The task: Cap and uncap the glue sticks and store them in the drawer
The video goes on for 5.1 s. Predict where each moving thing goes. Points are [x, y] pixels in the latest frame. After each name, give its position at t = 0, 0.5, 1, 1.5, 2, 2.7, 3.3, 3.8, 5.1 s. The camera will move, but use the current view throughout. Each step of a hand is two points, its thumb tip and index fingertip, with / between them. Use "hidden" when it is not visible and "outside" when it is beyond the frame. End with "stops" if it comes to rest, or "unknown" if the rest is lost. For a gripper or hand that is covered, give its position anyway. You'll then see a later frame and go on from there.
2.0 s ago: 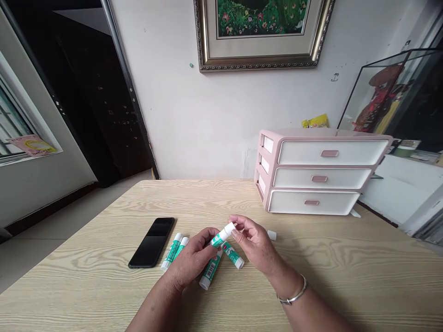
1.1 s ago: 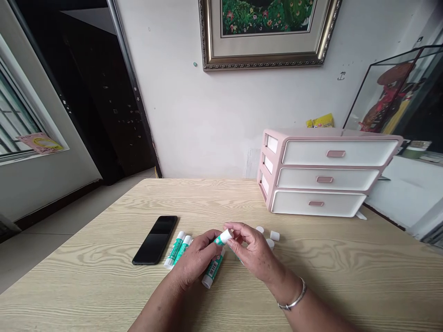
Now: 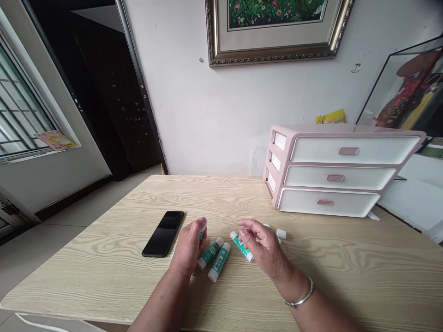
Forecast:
green and white glue stick: [210, 253] [210, 253] [210, 253] [210, 253] [219, 250] [225, 240] [226, 241] [215, 241] [212, 242]
green and white glue stick: [219, 262] [219, 262] [219, 262] [219, 262] [219, 262] [219, 262] [219, 262] [219, 262] [235, 272]
white glue stick cap: [267, 226] [267, 226] [266, 226] [266, 226] [263, 228] [238, 226] [233, 234] [220, 234] [216, 234]
left hand: [204, 218]/[205, 238] [209, 231]/[204, 231] [206, 236]/[201, 239] [214, 239]/[211, 247] [221, 249]/[216, 255] [230, 242]/[228, 237] [232, 245]/[236, 237] [218, 230]/[217, 251] [212, 240]/[211, 240]
right hand: [241, 230]/[236, 226] [241, 229]/[235, 230] [258, 219]/[253, 220] [266, 226]/[264, 222] [267, 230]/[259, 226] [240, 228]/[236, 219] [235, 236]/[231, 227] [244, 227]/[239, 222] [250, 270]/[232, 268]

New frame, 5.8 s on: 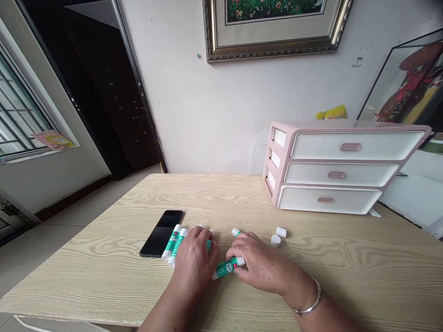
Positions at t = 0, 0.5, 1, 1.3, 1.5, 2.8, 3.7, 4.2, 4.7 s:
green and white glue stick: [226, 268] [227, 252] [222, 240] [221, 240] [222, 240] [224, 248] [209, 243] [221, 243] hidden
green and white glue stick: [239, 234] [239, 234] [239, 234] [239, 234] [239, 234] [239, 234] [239, 234] [260, 225] [240, 228]
white glue stick cap: [276, 241] [276, 241] [273, 243] [273, 238] [269, 232] [231, 242] [215, 236] [223, 236] hidden
left hand: [213, 244]/[216, 244] [231, 256]/[238, 240] [228, 244]/[227, 233] [227, 243]/[226, 233] [230, 244]/[228, 234] [228, 253]/[235, 251] [219, 238]/[214, 254] [221, 246]/[220, 246] [231, 237]/[230, 250]
right hand: [238, 266]/[229, 265] [234, 251]/[229, 244] [272, 230]/[274, 231] [272, 240]/[275, 240] [270, 236]/[269, 235] [231, 246]/[226, 237] [272, 211]/[269, 209] [262, 228]/[258, 224] [241, 234]/[239, 217]

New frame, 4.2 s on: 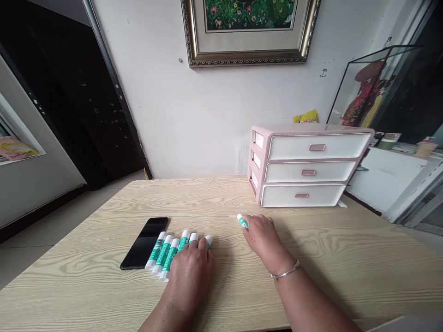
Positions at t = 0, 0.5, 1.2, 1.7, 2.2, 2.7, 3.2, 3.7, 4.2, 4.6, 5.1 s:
green and white glue stick: [183, 243] [183, 243] [183, 243] [183, 243] [183, 243] [183, 243] [183, 243] [183, 243] [183, 243] [194, 250] [214, 252]
green and white glue stick: [193, 239] [193, 239] [193, 239] [193, 239] [193, 239] [193, 239] [193, 239] [193, 239] [193, 239] [193, 239] [222, 254]
green and white glue stick: [207, 245] hidden hidden hidden hidden hidden hidden hidden [205, 264] [205, 264] [232, 260]
green and white glue stick: [244, 224] [226, 229] [215, 235] [214, 238] [216, 242] [213, 244] [204, 252] [214, 241] [227, 247] [227, 254] [237, 242]
green and white glue stick: [156, 251] [156, 251] [156, 251] [156, 251] [156, 251] [156, 251] [156, 251] [156, 251] [161, 236] [168, 244] [185, 252]
green and white glue stick: [163, 255] [163, 255] [163, 255] [163, 255] [163, 255] [163, 255] [163, 255] [163, 255] [167, 249] [178, 244] [196, 254]
green and white glue stick: [170, 259] [170, 259] [170, 259] [170, 259] [170, 259] [170, 259] [170, 259] [170, 259] [173, 250] [186, 251] [206, 269]
white glue stick cap: [186, 234] [186, 234] [186, 234] [186, 234] [186, 234] [186, 234] [186, 234] [186, 234] [186, 234] [194, 235] [212, 237]
white glue stick cap: [195, 236] [195, 236] [195, 236] [195, 236] [195, 236] [195, 236] [195, 236] [195, 236] [195, 236] [195, 236] [219, 237]
white glue stick cap: [209, 239] hidden hidden hidden hidden hidden hidden hidden [208, 243] [208, 243] [228, 240]
white glue stick cap: [264, 229] [264, 229] [247, 226] [234, 224] [225, 234] [219, 237] [207, 242] [218, 230] [225, 228] [219, 240] [235, 234]
left hand: [207, 249]/[207, 248] [216, 239]/[216, 251] [222, 234]/[223, 238] [222, 238]/[224, 234] [222, 246]/[226, 245] [218, 232]/[219, 253] [208, 237]/[210, 263] [218, 233]/[222, 247] [178, 246]/[175, 236] [195, 263]/[196, 247] [211, 284]/[212, 265]
right hand: [247, 227]/[243, 223] [227, 235]/[225, 218] [266, 229]/[259, 224] [233, 227]/[228, 216] [229, 234]/[220, 222] [223, 244]/[219, 216] [225, 236]/[220, 222] [215, 243]/[215, 242] [222, 231]/[228, 241] [222, 237]/[224, 240] [235, 238]/[235, 237]

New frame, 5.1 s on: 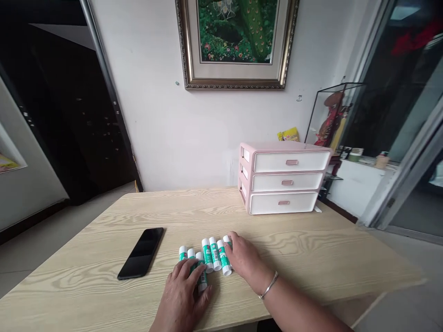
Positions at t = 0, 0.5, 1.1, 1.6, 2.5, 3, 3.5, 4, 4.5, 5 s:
green and white glue stick: [224, 257] [225, 256] [225, 256] [225, 256] [225, 256] [227, 248] [226, 233] [262, 195] [254, 202] [248, 204]
green and white glue stick: [228, 246] [232, 249] [232, 249] [232, 249] [232, 249] [229, 240] [243, 226] [255, 213] [265, 202] [264, 201]
green and white glue stick: [192, 258] [194, 270] stops
white glue stick cap: [220, 243] [222, 243] [222, 243] [222, 243] [222, 243] [223, 242] [223, 230] [264, 194] hidden hidden
white drawer with pink handle: [284, 203] [284, 203] [283, 204] [289, 209] [297, 220] stops
left hand: [206, 285]/[207, 268] [204, 289]/[202, 267] [201, 289]/[200, 265] [199, 284]/[199, 266] [192, 278]/[193, 266] [193, 281]/[196, 269] [193, 281]/[196, 271] [195, 282]/[197, 271] [194, 280]/[197, 271] [193, 279]/[197, 271]
right hand: [226, 243]/[227, 242] [261, 214]/[260, 215] [280, 200]/[277, 204] [284, 208]/[282, 211] [234, 257]/[236, 239] [234, 261]/[224, 240] [240, 242]/[231, 228] [280, 205]/[269, 195] [274, 213]/[271, 210] unknown

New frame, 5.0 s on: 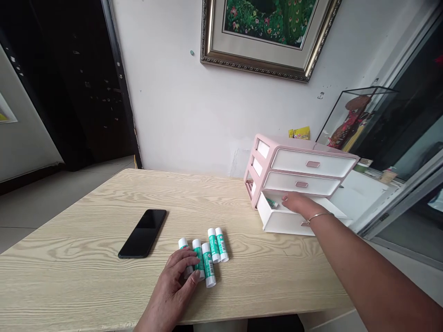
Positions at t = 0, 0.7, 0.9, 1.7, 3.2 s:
green and white glue stick: [214, 245] [214, 244] [213, 245] [214, 232] [280, 201]
green and white glue stick: [221, 244] [220, 233] [219, 236] [223, 227] hidden
green and white glue stick: [208, 264] [208, 264] [209, 259] [215, 240] [282, 204]

